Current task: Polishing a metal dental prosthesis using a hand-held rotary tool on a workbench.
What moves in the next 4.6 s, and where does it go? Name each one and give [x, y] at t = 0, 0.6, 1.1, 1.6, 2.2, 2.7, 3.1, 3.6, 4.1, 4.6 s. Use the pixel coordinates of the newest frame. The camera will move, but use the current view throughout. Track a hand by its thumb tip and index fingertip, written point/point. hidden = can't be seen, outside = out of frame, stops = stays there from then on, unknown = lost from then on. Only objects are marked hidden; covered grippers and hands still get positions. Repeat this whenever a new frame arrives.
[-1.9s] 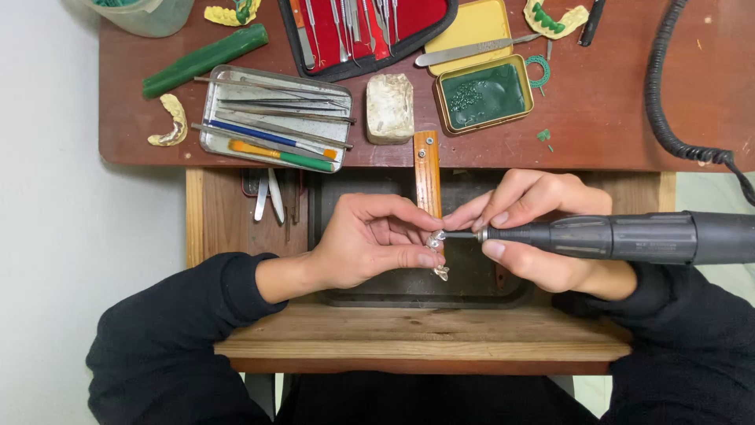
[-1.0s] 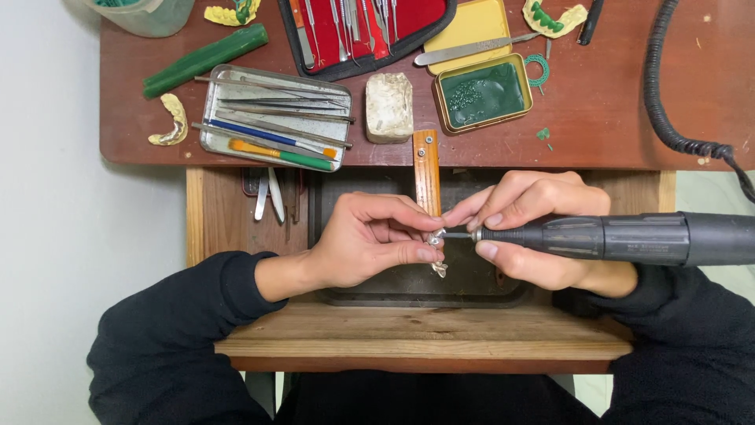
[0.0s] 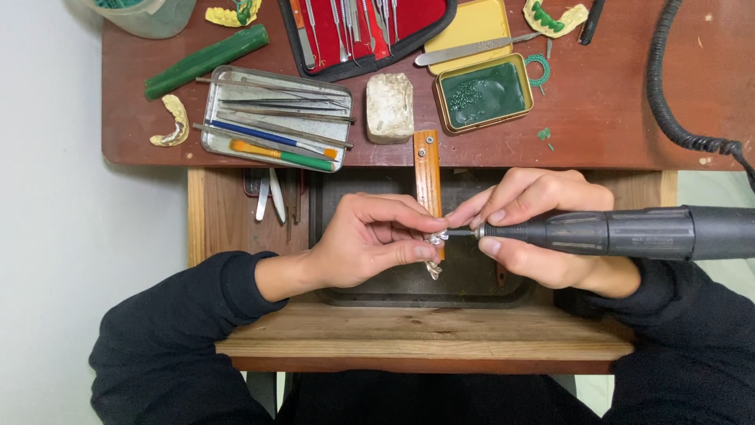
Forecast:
dark gray corded rotary tool: [612, 233] [613, 233] [611, 229] [615, 236] [611, 225] [624, 240] [611, 249] [611, 247] [616, 241] [624, 251]
right hand: [491, 241]/[504, 225] [491, 241]/[505, 225] [490, 240]/[503, 224] [496, 241]/[507, 224] [490, 241]/[503, 225] [502, 239]/[518, 219] [489, 244]/[509, 229] [491, 241]/[513, 230] [493, 239]/[509, 226] [499, 245]/[521, 224]

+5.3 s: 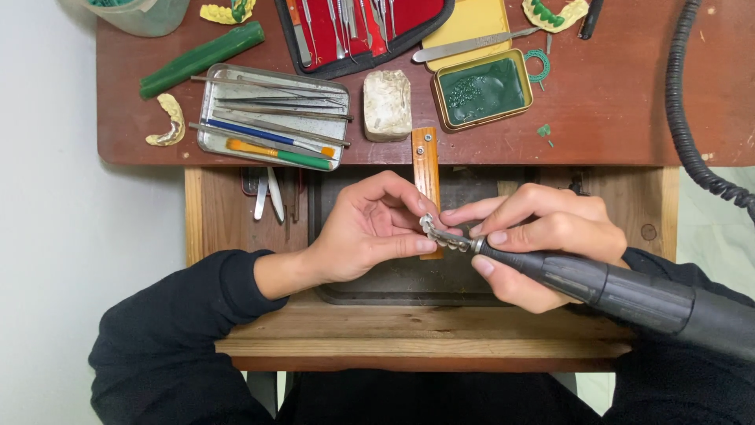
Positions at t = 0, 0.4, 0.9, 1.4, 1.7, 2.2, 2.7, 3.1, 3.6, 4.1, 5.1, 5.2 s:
dark gray corded rotary tool: [608, 288] [603, 311] [619, 275] [622, 275] [607, 272] [603, 273] [600, 275] [603, 276] [614, 255] [604, 263] [606, 256] [611, 255]
left hand: [422, 249]/[418, 211] [425, 240]/[409, 216] [429, 255]/[421, 235] [427, 258]/[423, 196] [431, 259]/[432, 204] [434, 259]/[437, 209] [435, 259]/[434, 209] [435, 261]/[434, 211] [435, 262]/[434, 208] [434, 263]/[435, 206] [436, 266]/[441, 211] [436, 266]/[440, 214]

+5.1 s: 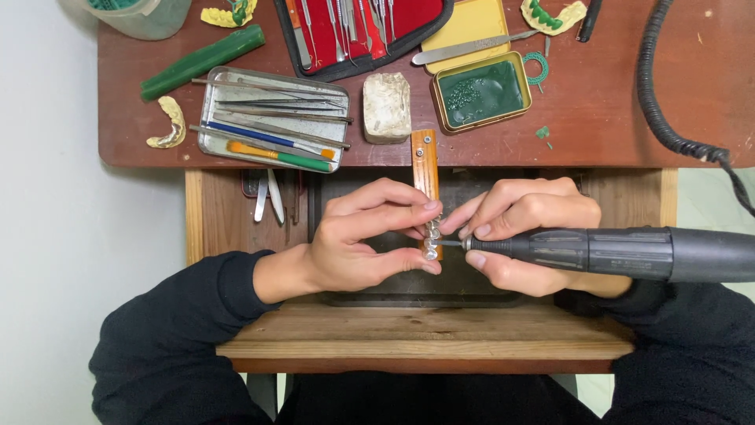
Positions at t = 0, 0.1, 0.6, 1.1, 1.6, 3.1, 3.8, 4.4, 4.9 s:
dark gray corded rotary tool: [597, 251] [602, 250] [598, 250] [594, 252] [603, 220] [602, 229] [600, 227] [607, 211] [604, 238]
right hand: [475, 254]/[497, 242] [480, 254]/[499, 241] [477, 256]/[499, 244] [473, 253]/[494, 244] [487, 245]/[501, 230] [484, 250]/[499, 238] [484, 249]/[498, 235] [491, 244]/[504, 222] [487, 249]/[499, 234]

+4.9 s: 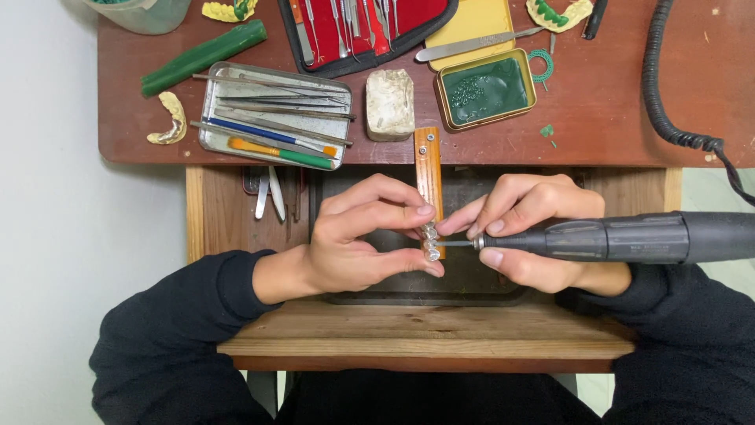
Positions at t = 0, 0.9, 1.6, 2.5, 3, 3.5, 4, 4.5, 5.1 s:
silver metal dental prosthesis: [431, 240] [430, 241] [431, 241] [432, 240] [433, 239] [431, 235] [431, 229] [431, 229] [428, 219]
dark gray corded rotary tool: [609, 240] [599, 260] [597, 261] [608, 241] [602, 257] [608, 248] [601, 248] [598, 255] [615, 240]
left hand: [435, 266]/[428, 215] [435, 264]/[423, 220] [435, 264]/[426, 221] [433, 262]/[428, 215] [434, 260]/[428, 220] [430, 255]/[427, 219] [430, 246]/[425, 213] [429, 248]/[426, 209] [417, 251]/[416, 197]
right hand: [489, 250]/[503, 235] [480, 259]/[498, 244] [478, 260]/[494, 247] [488, 250]/[501, 237] [477, 256]/[494, 243] [483, 251]/[494, 241] [478, 244]/[493, 235] [473, 248]/[492, 238] [489, 240]/[508, 218]

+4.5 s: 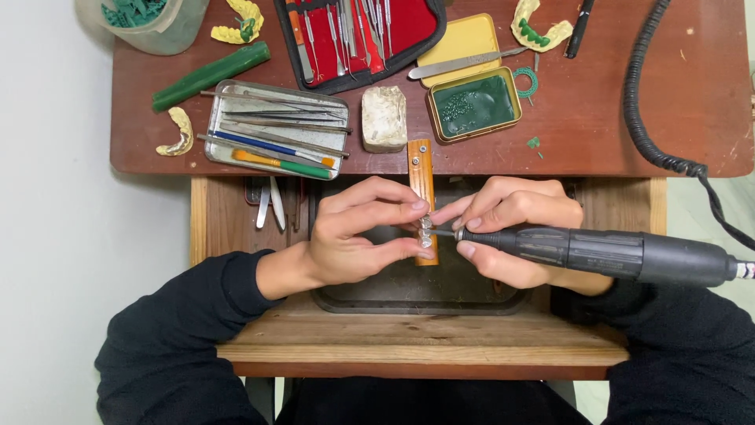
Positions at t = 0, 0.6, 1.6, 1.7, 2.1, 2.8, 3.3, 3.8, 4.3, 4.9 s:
silver metal dental prosthesis: [426, 230] [423, 221] [426, 221] [426, 221] [426, 224] [431, 229] [430, 231] [431, 232] [430, 233] [409, 218]
dark gray corded rotary tool: [582, 251] [596, 236] [587, 255] [582, 256] [577, 260] [586, 243] [582, 235] [593, 235] [591, 241] [610, 239]
left hand: [425, 249]/[421, 210] [413, 252]/[412, 199] [414, 252]/[423, 195] [417, 252]/[425, 197] [420, 250]/[425, 203] [423, 251]/[433, 209] [423, 250]/[431, 212] [426, 254]/[429, 210] [428, 254]/[427, 216] [409, 228]/[393, 208]
right hand: [466, 248]/[482, 237] [480, 239]/[496, 217] [468, 251]/[485, 237] [465, 248]/[483, 237] [457, 247]/[481, 240] [468, 243]/[487, 235] [467, 245]/[484, 235] [479, 243]/[492, 230] [477, 244]/[493, 235] [490, 235]/[510, 213]

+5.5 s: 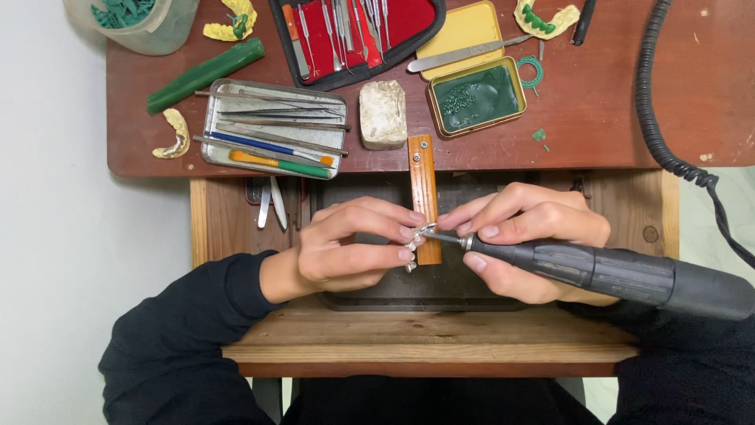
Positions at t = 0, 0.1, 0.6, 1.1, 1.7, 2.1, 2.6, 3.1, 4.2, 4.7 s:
left hand: [410, 252]/[409, 254] [415, 254]/[412, 256] [412, 255]/[408, 261] [410, 254]/[405, 261] [407, 254]/[404, 261] [410, 257]/[408, 262] [409, 263]/[406, 269] [409, 258]/[406, 265] [422, 257]/[416, 245] [418, 247]/[421, 202]
right hand: [475, 260]/[491, 236] [470, 259]/[486, 238] [473, 264]/[489, 243] [471, 262]/[487, 241] [473, 263]/[489, 240] [469, 260]/[486, 239] [474, 265]/[491, 242] [475, 266]/[492, 244] [485, 256]/[509, 229] [486, 247]/[509, 228]

